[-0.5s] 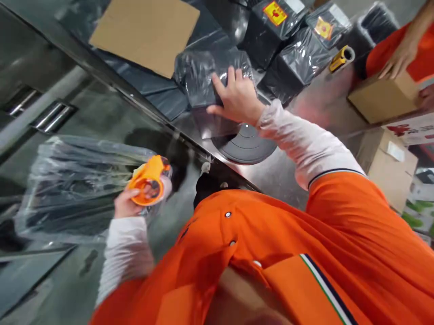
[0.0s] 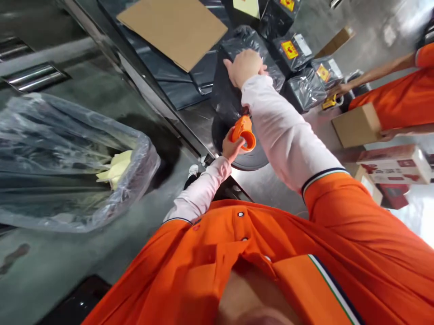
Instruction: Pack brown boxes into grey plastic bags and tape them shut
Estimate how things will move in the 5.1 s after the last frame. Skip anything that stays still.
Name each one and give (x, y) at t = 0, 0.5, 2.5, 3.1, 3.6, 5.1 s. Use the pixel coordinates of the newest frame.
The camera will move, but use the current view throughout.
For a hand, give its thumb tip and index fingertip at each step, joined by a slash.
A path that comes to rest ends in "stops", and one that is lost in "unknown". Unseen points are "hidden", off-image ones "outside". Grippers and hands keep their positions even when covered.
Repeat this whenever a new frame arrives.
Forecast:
orange tape dispenser: hidden hidden (216, 105) (206, 112) (195, 112) (243, 91)
box wrapped in grey plastic: (239, 72) (246, 71) (308, 136) (316, 122) stops
pale yellow sticker backing sheet: (246, 5) (246, 5) (246, 5) (246, 5) (246, 5) (238, 11)
red and yellow fragile sticker: outside outside outside outside outside (232, 12)
right hand: (223, 58)/(239, 72) (225, 62)/(239, 70) (317, 140)/(321, 146) (318, 136)/(326, 143) (240, 145)/(245, 140) (234, 33)/(232, 48)

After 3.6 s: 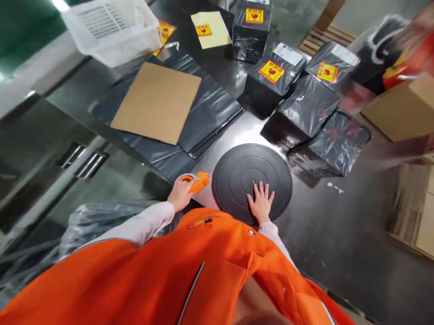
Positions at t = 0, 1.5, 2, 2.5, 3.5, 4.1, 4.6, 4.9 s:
orange tape dispenser: (193, 184) (235, 132) stops
pale yellow sticker backing sheet: (211, 30) (207, 44) (204, 39) (216, 77) (218, 137) (222, 145) stops
red and yellow fragile sticker: (203, 30) (203, 49) (201, 45) (215, 84) (230, 141) (231, 152) (231, 153) (229, 156)
left hand: (193, 192)/(196, 182) (214, 67)/(211, 66) (218, 59)/(210, 64) (223, 90)/(227, 86) (216, 119)/(223, 111) (218, 132)/(224, 128) (222, 129)/(223, 133) (224, 129)/(222, 132)
right hand: (249, 195)/(253, 184) (205, 92)/(210, 101) (205, 91)/(210, 99) unknown

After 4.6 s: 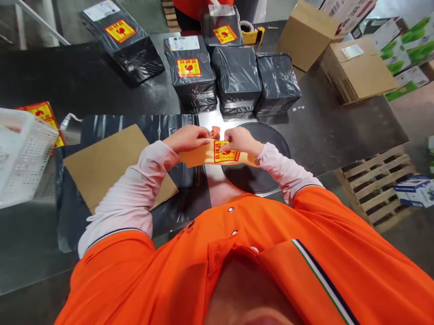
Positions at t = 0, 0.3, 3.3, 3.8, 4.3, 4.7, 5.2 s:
orange tape dispenser: (215, 133) (215, 133) (215, 133) (206, 131) (238, 132) (288, 146) (295, 153)
pale yellow sticker backing sheet: (212, 153) (213, 156) (206, 267) hidden hidden hidden hidden
red and yellow fragile sticker: (227, 152) (228, 155) (240, 76) stops
right hand: (219, 152)/(224, 143) (216, 142)/(214, 142) (227, 114)/(228, 99) (306, 188)/(302, 183) (361, 177)/(354, 176) (355, 101)/(349, 101) (346, 51)/(359, 45)

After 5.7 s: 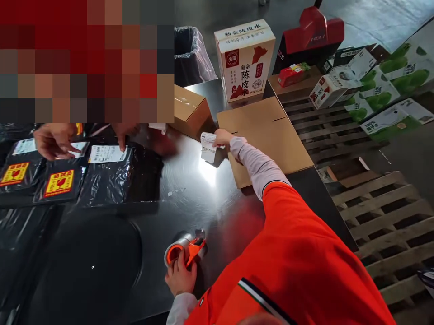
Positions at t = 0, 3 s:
orange tape dispenser: (185, 250) (120, 234)
white shipping label: (208, 147) (200, 193)
brown cardboard box: (266, 137) (182, 284)
left hand: (191, 261)/(185, 246) (124, 305)/(124, 288)
right hand: (213, 146)/(217, 144) outside

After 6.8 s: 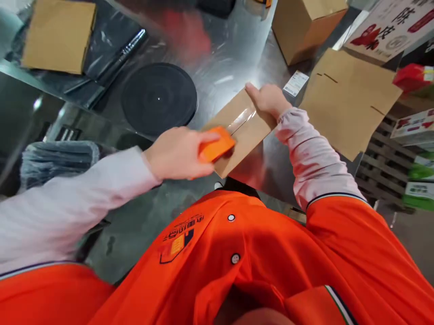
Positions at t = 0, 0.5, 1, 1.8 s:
orange tape dispenser: (216, 146) (203, 171) (170, 161) (61, 131)
brown cardboard box: (237, 131) (236, 131) (227, 128) (218, 118)
left hand: (222, 148)/(221, 130) (200, 186)/(202, 171) unknown
right hand: (247, 83)/(260, 105) (251, 80)/(266, 96) (241, 93)/(254, 77) (198, 136)/(190, 100)

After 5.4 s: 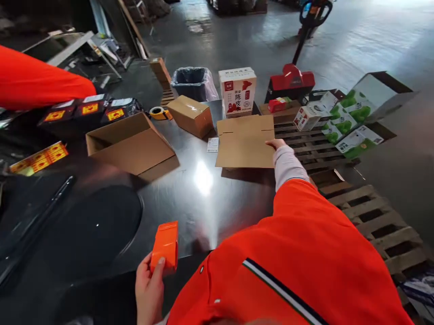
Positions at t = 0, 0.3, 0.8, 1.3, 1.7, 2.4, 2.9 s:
orange tape dispenser: (165, 247) (156, 212) (144, 193) (133, 175) (47, 210) (121, 219) (112, 236)
brown cardboard box: hidden (225, 157) (181, 210) (200, 219) (197, 206) (166, 220) (169, 212)
left hand: (161, 256)/(156, 248) (157, 213)/(164, 207) (158, 178)/(161, 180) (142, 206)/(155, 196) (135, 213)/(117, 203) (155, 220)/(153, 213) (142, 235)/(143, 232)

